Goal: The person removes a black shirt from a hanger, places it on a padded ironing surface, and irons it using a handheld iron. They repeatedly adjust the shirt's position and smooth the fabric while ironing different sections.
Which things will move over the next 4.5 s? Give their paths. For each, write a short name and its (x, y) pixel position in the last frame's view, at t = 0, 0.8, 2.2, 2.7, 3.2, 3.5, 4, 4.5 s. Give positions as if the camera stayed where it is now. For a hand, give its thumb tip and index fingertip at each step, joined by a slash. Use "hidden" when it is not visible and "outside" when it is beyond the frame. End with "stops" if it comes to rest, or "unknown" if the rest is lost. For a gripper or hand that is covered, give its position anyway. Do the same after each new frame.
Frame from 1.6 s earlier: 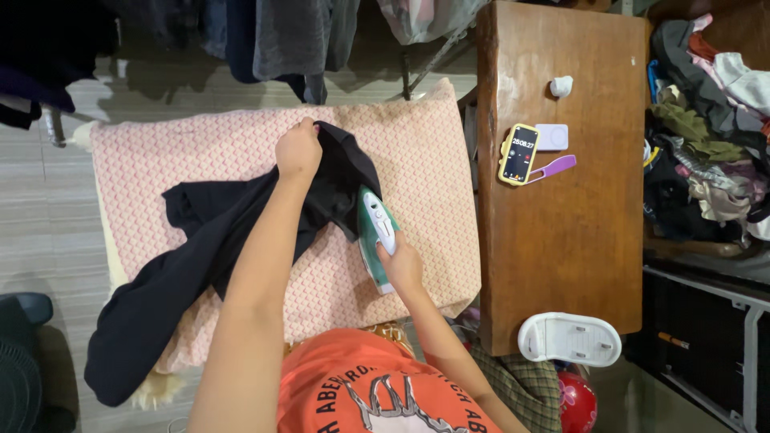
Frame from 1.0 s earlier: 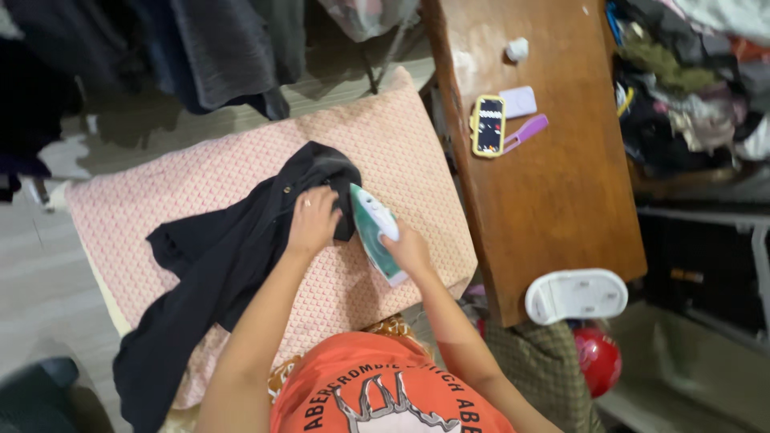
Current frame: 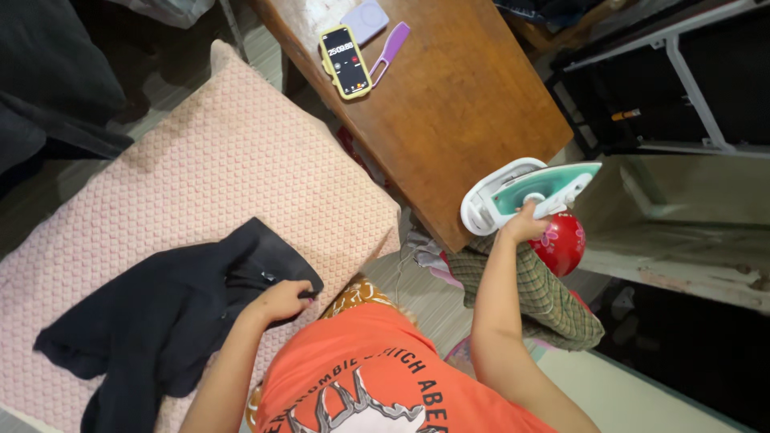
black collared shirt: (168, 313) (169, 303) (163, 304) (154, 302) (139, 287) (133, 292) (131, 286) (135, 282)
green and white cordless iron: (538, 196) (533, 186) (499, 192) stops
left hand: (308, 301)/(310, 292) (233, 231)/(221, 221) (158, 330)/(108, 344) (97, 384)/(80, 376) (44, 277)/(25, 275) (145, 235)/(133, 225) (264, 245)/(268, 244) (287, 254)/(280, 235)
right hand: (531, 198)/(542, 196) (531, 185)/(544, 192) (267, 227)/(271, 210) (248, 197)/(246, 204) (246, 162)/(234, 162) (253, 162)/(254, 149) (250, 176)/(224, 162) (247, 163)/(227, 136)

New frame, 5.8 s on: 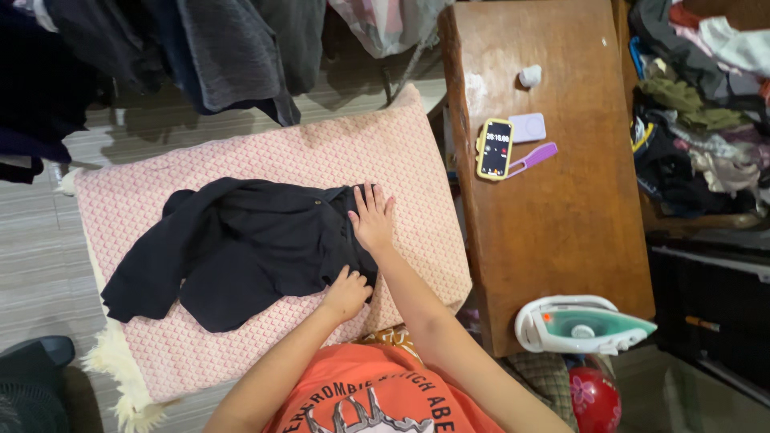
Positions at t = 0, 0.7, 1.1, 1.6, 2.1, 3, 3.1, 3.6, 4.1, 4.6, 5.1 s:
green and white cordless iron: (586, 327) (601, 329) (606, 330) (519, 263) (371, 230) (370, 260) (370, 258) (370, 213) (491, 254) (617, 336) (618, 339)
left hand: (360, 297)/(364, 294) (369, 273)/(358, 255) (354, 268)/(348, 260) (346, 269)/(350, 267) (345, 276)/(349, 271) (349, 289)/(352, 284) (348, 287)/(352, 282) (349, 267)/(352, 262) (367, 281)/(370, 260) (362, 316)/(362, 285) (358, 301)/(358, 299)
right hand: (351, 214)/(358, 188) (580, 333)/(614, 362) (593, 325)/(612, 330) (515, 275)/(523, 276) (371, 231)/(384, 228) (373, 265)/(387, 259) (373, 261)/(386, 256) (371, 208)/(384, 200) (481, 262)/(489, 260) (593, 334)/(602, 342) (592, 333)/(603, 343)

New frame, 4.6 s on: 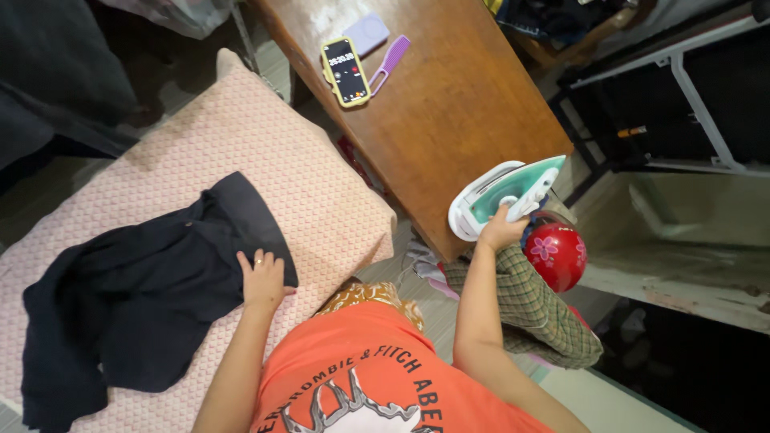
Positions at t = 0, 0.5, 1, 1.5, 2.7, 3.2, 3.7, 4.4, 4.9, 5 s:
black collared shirt: (150, 295) (150, 295) (155, 299) (149, 296) (82, 280) outside outside (141, 278) (137, 277) (131, 280)
green and white cordless iron: (514, 196) (517, 199) (514, 201) (511, 196) (468, 220) stops
left hand: (292, 293)/(277, 265) (282, 281)/(283, 279) (283, 281)/(285, 280) (286, 246)/(279, 244) outside outside outside outside (216, 265)/(212, 268) (243, 282)/(239, 279)
right hand: (507, 203)/(518, 206) (508, 202)/(522, 206) (507, 204)/(522, 209) (501, 197)/(525, 213) (236, 281)/(236, 272) (249, 218)/(226, 219) (265, 255)/(250, 243) (298, 210)/(292, 194) (283, 226)/(290, 203) (281, 244)/(282, 224)

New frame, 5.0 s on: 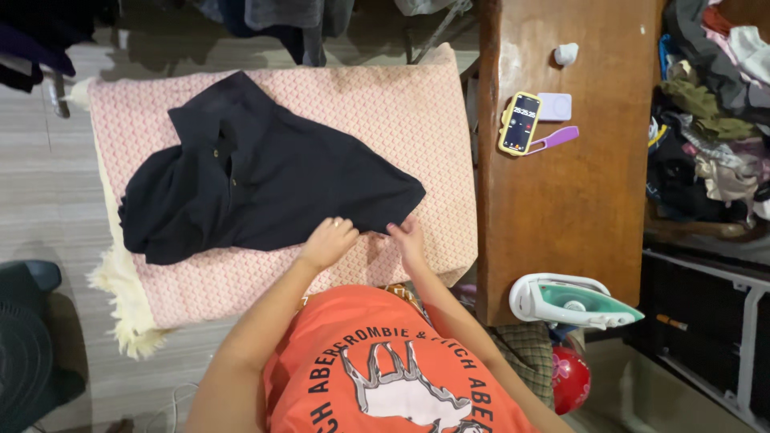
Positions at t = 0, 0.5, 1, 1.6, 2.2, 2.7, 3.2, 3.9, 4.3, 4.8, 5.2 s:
left hand: (355, 237)/(351, 232) (336, 242)/(343, 236) (350, 253)/(356, 238) (354, 243)/(348, 242) (331, 222)/(334, 229) (330, 219)/(325, 214) (324, 226)/(319, 231) (340, 228)/(322, 229) (355, 237)/(346, 243) (353, 239)/(341, 246) (367, 251)/(356, 247)
right hand: (391, 225)/(399, 209) (396, 232)/(400, 229) (421, 211)/(432, 212) (423, 180)/(427, 172) (371, 138)/(375, 133) (372, 123)/(378, 116) (365, 128)/(369, 121) (396, 238)/(391, 232) (386, 171)/(392, 161) (382, 134)/(388, 132) (403, 182)/(415, 170)

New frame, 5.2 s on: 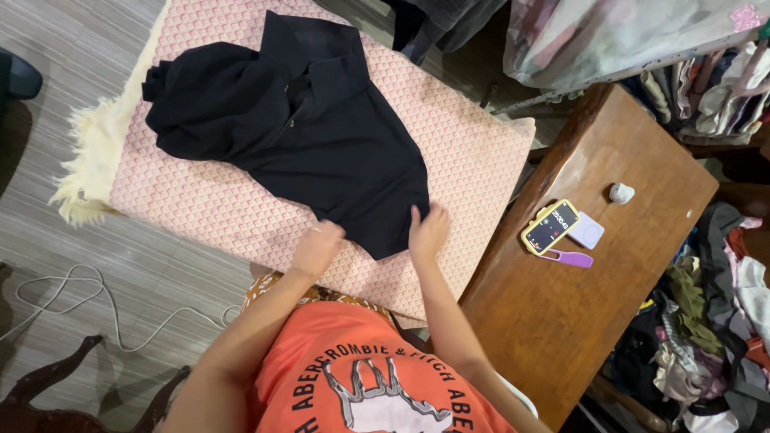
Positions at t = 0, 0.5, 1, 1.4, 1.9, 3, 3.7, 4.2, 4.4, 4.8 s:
green and white cordless iron: (515, 417) (515, 417) (515, 417) (515, 417) (515, 417) (515, 417) (515, 417) (512, 426) (522, 419) (561, 373)
left hand: (343, 247)/(336, 238) (359, 249)/(362, 241) (365, 275)/(382, 261) (357, 279)/(373, 252) (359, 283)/(375, 253) (356, 281)/(375, 251) (387, 242)/(404, 223) (385, 249)/(402, 227) (378, 249)/(395, 228) (353, 252)/(366, 227)
right hand: (415, 206)/(431, 202) (426, 230)/(432, 234) (388, 240)/(394, 217) (393, 207)/(403, 180) (365, 218)/(365, 191) (425, 226)/(436, 207) (524, 395)/(552, 418) (515, 419)/(520, 425) (522, 410)/(530, 416) (534, 378)/(550, 378)

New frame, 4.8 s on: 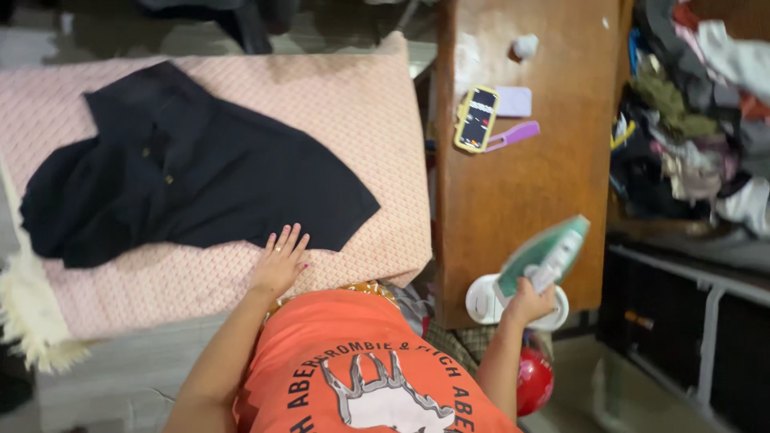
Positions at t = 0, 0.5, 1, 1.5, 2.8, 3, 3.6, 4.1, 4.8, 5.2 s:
black collared shirt: (192, 171) (192, 171) (192, 189) (188, 194) (194, 197) stops
green and white cordless iron: (544, 259) (359, 203) (318, 225) (318, 201) (313, 218) (311, 226) (334, 210) (357, 200) (331, 219) (328, 182)
left hand: (306, 264)/(305, 236) (266, 263)/(262, 247) (258, 262)/(256, 247) (259, 261)/(256, 257) stops
right hand: (521, 277)/(535, 269) (374, 215)/(373, 205) (331, 226)/(328, 222) (326, 204)/(326, 201) (325, 219)/(322, 216) (319, 229)/(320, 225) (344, 210)/(338, 209) (368, 201)/(368, 198) (342, 217)/(337, 217) (338, 180)/(336, 178)

